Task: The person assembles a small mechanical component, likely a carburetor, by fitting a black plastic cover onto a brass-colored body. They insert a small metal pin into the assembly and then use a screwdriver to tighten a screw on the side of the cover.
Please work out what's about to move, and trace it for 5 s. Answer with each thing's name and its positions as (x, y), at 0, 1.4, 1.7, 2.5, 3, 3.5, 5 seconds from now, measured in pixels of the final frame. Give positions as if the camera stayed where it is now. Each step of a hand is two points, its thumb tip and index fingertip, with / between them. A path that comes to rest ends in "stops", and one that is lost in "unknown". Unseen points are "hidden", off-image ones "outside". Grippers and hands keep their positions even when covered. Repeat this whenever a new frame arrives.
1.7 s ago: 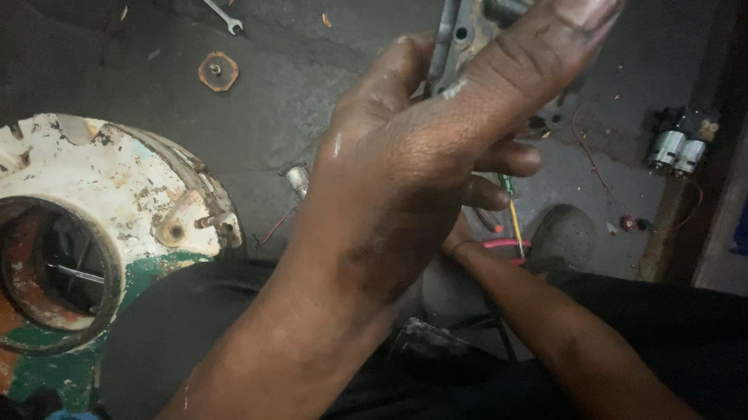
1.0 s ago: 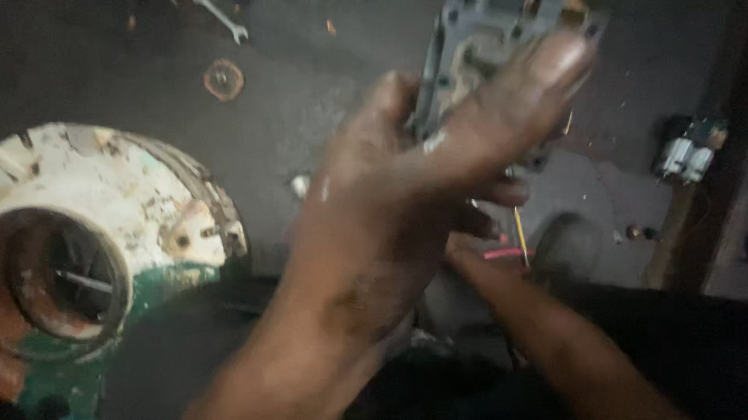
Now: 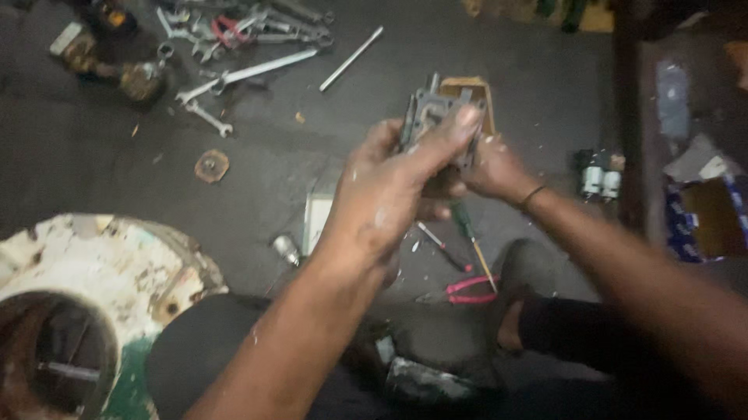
dark grey carburetor-like housing with cover: (444, 131) (537, 186) (529, 187) (540, 178) (546, 182) (477, 125) (387, 113)
left hand: (460, 128)/(439, 134) (592, 241)/(510, 219) (616, 238)/(526, 214) (612, 253)/(510, 169) (573, 239)/(503, 155) (510, 185)/(454, 93) (410, 139)/(379, 101)
right hand: (444, 169)/(443, 145) (577, 187)/(531, 161) (567, 195)/(527, 167) (567, 241)/(532, 136) (568, 250)/(533, 133) (526, 121)/(504, 100) (344, 241)/(347, 217)

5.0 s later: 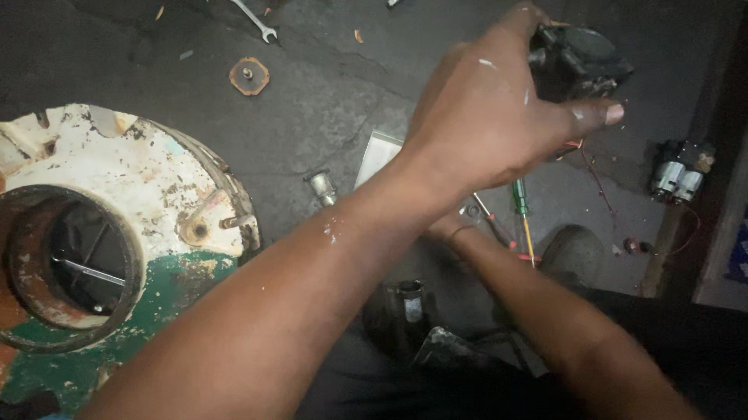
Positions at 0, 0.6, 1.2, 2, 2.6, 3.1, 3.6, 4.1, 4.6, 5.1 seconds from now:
dark grey carburetor-like housing with cover: (577, 64) (580, 71) (588, 74) (586, 81) (590, 87) (595, 90) (592, 84) (593, 82) (590, 81) (576, 67)
left hand: (614, 114)/(560, 43) (615, 118)/(567, 36) (618, 125)/(555, 32) (613, 133)/(558, 38) (610, 141)/(563, 62) (622, 141)/(567, 46) (617, 135)/(555, 60) (617, 130)/(555, 63) (621, 129)/(564, 51) (599, 112)/(556, 40)
right hand: (395, 199)/(401, 171) (394, 202)/(400, 175) (415, 182)/(418, 163) (462, 187)/(457, 185) (465, 224)/(467, 231) (415, 192)/(427, 175) (393, 220)/(397, 191) (395, 183)/(398, 173) (396, 189)/(396, 184) (401, 184)/(396, 176)

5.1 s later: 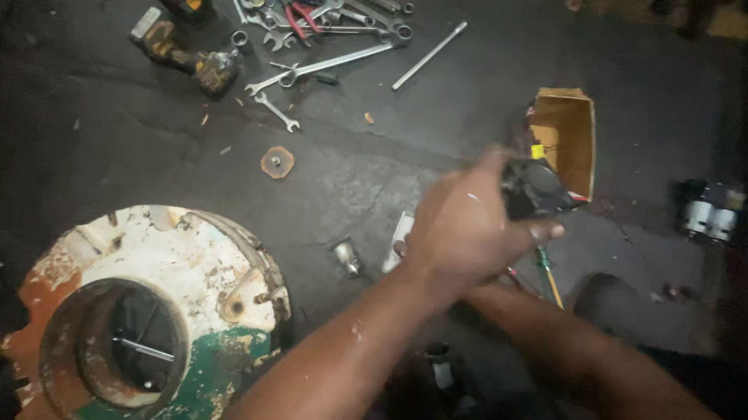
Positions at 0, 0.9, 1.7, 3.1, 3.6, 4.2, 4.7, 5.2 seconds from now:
dark grey carburetor-like housing with cover: (538, 190) (617, 227) (658, 193) outside (730, 220) (740, 230) (724, 223) (725, 221)
left hand: (562, 231)/(519, 165) (647, 277)/(595, 186) (717, 199)/(601, 156) outside/(703, 186) outside/(684, 203) outside/(694, 210) outside/(684, 205) outside/(685, 199)
right hand: (415, 259)/(410, 250) outside outside outside outside outside outside outside

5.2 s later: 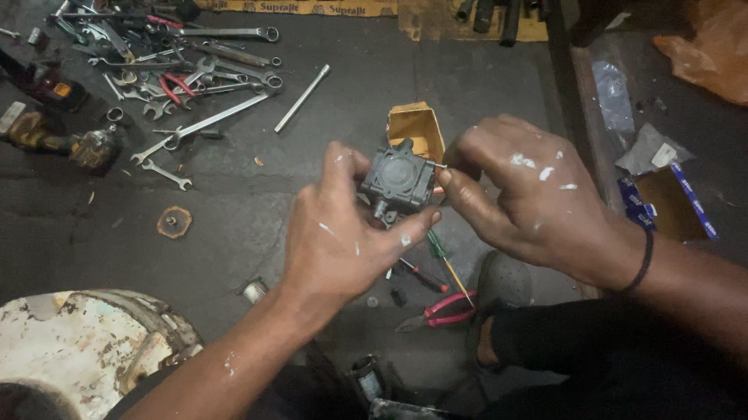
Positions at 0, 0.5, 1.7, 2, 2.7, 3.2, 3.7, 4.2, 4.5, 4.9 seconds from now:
dark grey carburetor-like housing with cover: (397, 182) (397, 186) (400, 180) (401, 184) (394, 188) (375, 180) (359, 181) (349, 180) (326, 160) (303, 153)
screwdriver with red and black handle: (422, 274) (422, 274) (422, 274) (422, 274) (422, 274) (422, 274) (413, 271) (433, 242) (450, 218) (492, 202)
left hand: (432, 212)/(372, 173) (426, 218)/(365, 171) (433, 213)/(367, 168) (426, 218)/(365, 167) (415, 220)/(361, 165) (395, 208)/(354, 157) (383, 211)/(342, 161) (369, 175)/(331, 156) (331, 138)/(319, 140) (326, 144)/(291, 138)
right hand: (444, 183)/(464, 173) (452, 167)/(449, 207) (439, 190)/(457, 172) (446, 158)/(437, 200) (438, 177)/(435, 208) (426, 171)/(426, 209) (431, 314)/(425, 289) (427, 265)/(431, 258) (449, 244)/(462, 221) (522, 222)/(494, 197)

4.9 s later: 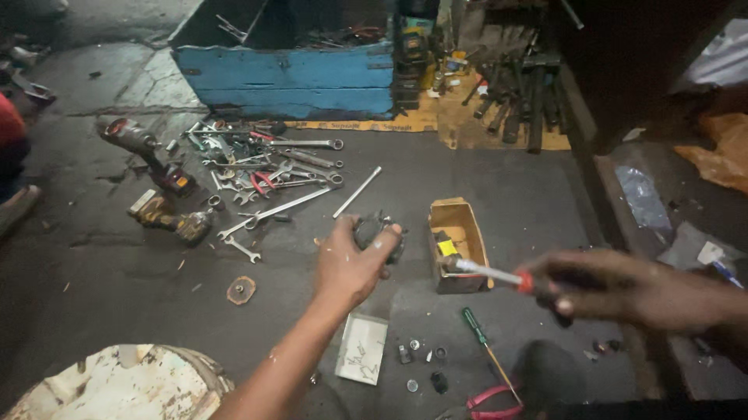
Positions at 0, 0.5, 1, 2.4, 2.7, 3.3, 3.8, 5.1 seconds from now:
dark grey carburetor-like housing with cover: (376, 237) (400, 225) (400, 234) (395, 236) (398, 234) (396, 234) (397, 236) (398, 240)
screwdriver with red and black handle: (526, 282) (527, 250) (516, 244) (501, 256) (505, 256) (503, 257) (501, 260) (502, 266)
left hand: (395, 231)/(366, 226) (424, 229)/(387, 217) (425, 240)/(384, 218) (420, 245)/(377, 220) (423, 244)/(380, 220) (421, 243)/(378, 218) (423, 246)/(379, 222) (423, 250)/(379, 225)
right hand: (552, 299)/(527, 279) (551, 290)/(541, 252) (532, 281)/(539, 246) (541, 273)/(535, 256) (538, 288)/(550, 260) (532, 290)/(546, 259) (528, 291)/(539, 258) (527, 285)/(535, 268)

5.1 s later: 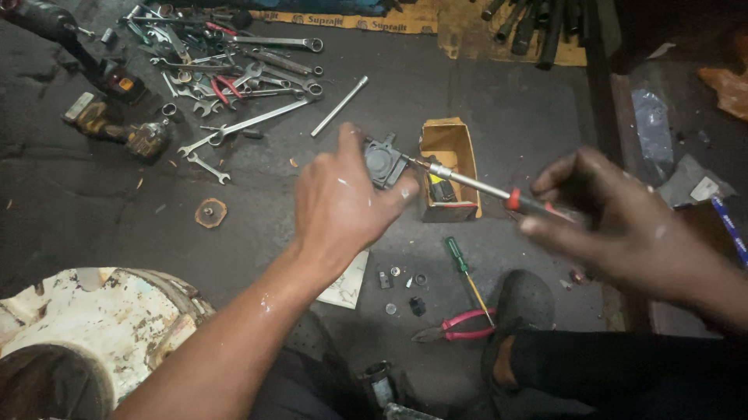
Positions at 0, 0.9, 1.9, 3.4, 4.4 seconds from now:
dark grey carburetor-like housing with cover: (383, 162) (383, 165) (381, 162) (376, 178) (374, 181)
small thin metal screw: (404, 156) (404, 161) (402, 156) (397, 172) (396, 176)
screwdriver with red and black handle: (513, 199) (515, 192) (509, 205) (500, 214) (491, 205)
left hand: (414, 176)/(360, 141) (414, 180)/(362, 146) (410, 179)/(360, 142) (400, 194)/(357, 155) (398, 199)/(348, 169)
right hand: (532, 221)/(543, 201) (525, 227)/(537, 200) (515, 207)/(518, 193) (512, 216)/(510, 204) (518, 240)/(496, 200)

